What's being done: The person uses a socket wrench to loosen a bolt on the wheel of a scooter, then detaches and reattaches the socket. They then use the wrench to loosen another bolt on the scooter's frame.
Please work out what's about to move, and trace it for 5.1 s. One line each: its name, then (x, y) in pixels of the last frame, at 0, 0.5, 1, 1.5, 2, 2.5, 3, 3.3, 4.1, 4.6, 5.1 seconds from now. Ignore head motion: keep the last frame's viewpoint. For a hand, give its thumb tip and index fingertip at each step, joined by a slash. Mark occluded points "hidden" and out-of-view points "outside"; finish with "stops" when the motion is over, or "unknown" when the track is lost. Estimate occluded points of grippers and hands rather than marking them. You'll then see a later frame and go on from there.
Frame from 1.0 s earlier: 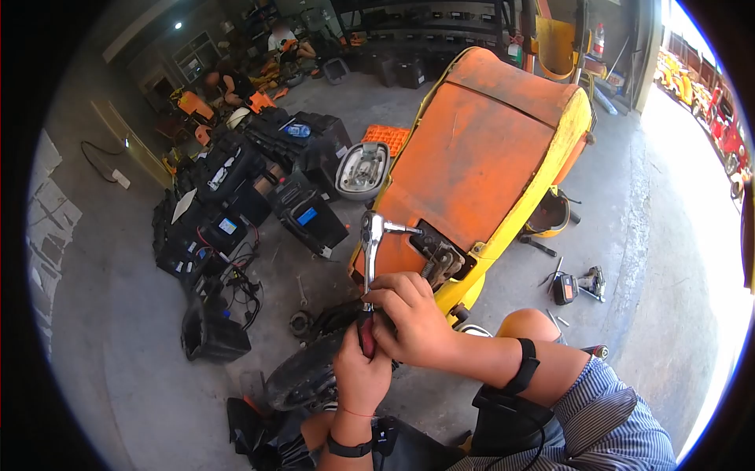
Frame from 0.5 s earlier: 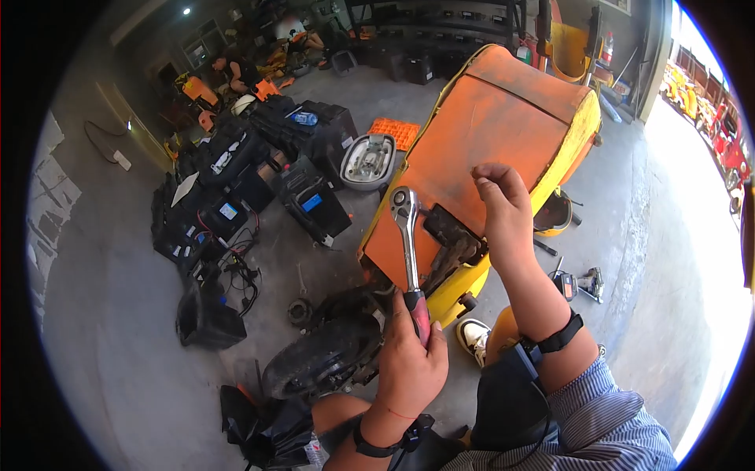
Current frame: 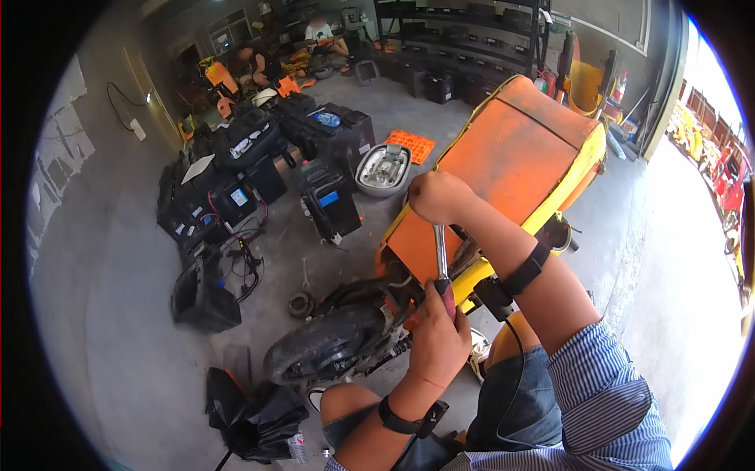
chrome ratchet socket wrench with red-black handle: (442, 259) (430, 256) (436, 259) (425, 259) (401, 242) (431, 265) (402, 241) (415, 258) (402, 248) (409, 253) (412, 244)
left hand: (457, 309)/(427, 278) (429, 306)/(409, 274) (445, 309)/(420, 279) (427, 319)/(413, 281) (374, 290)/(373, 259) (435, 317)/(418, 278) (380, 284)/(373, 256) (403, 306)/(392, 276) (384, 287)/(374, 266) (389, 298)/(380, 275) (405, 286)/(389, 267)
right hand: (419, 199)/(421, 198) (421, 191)/(421, 194) (420, 192)/(419, 196) (419, 192)/(417, 196) (420, 187)/(413, 191) (420, 194)/(412, 199) (422, 190)/(415, 194) (423, 195)/(413, 200) (425, 189)/(419, 189) stops

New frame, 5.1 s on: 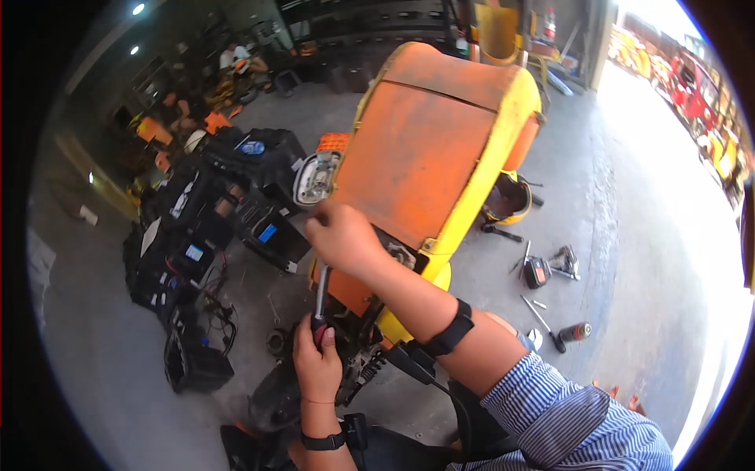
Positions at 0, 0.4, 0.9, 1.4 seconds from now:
left hand: (330, 330)/(311, 314) (326, 325)/(311, 314) (326, 328)/(310, 312) (351, 332)/(325, 314)
right hand: (312, 220)/(315, 217) (330, 225)/(319, 220) (339, 247)/(324, 222) (290, 222)/(299, 201)

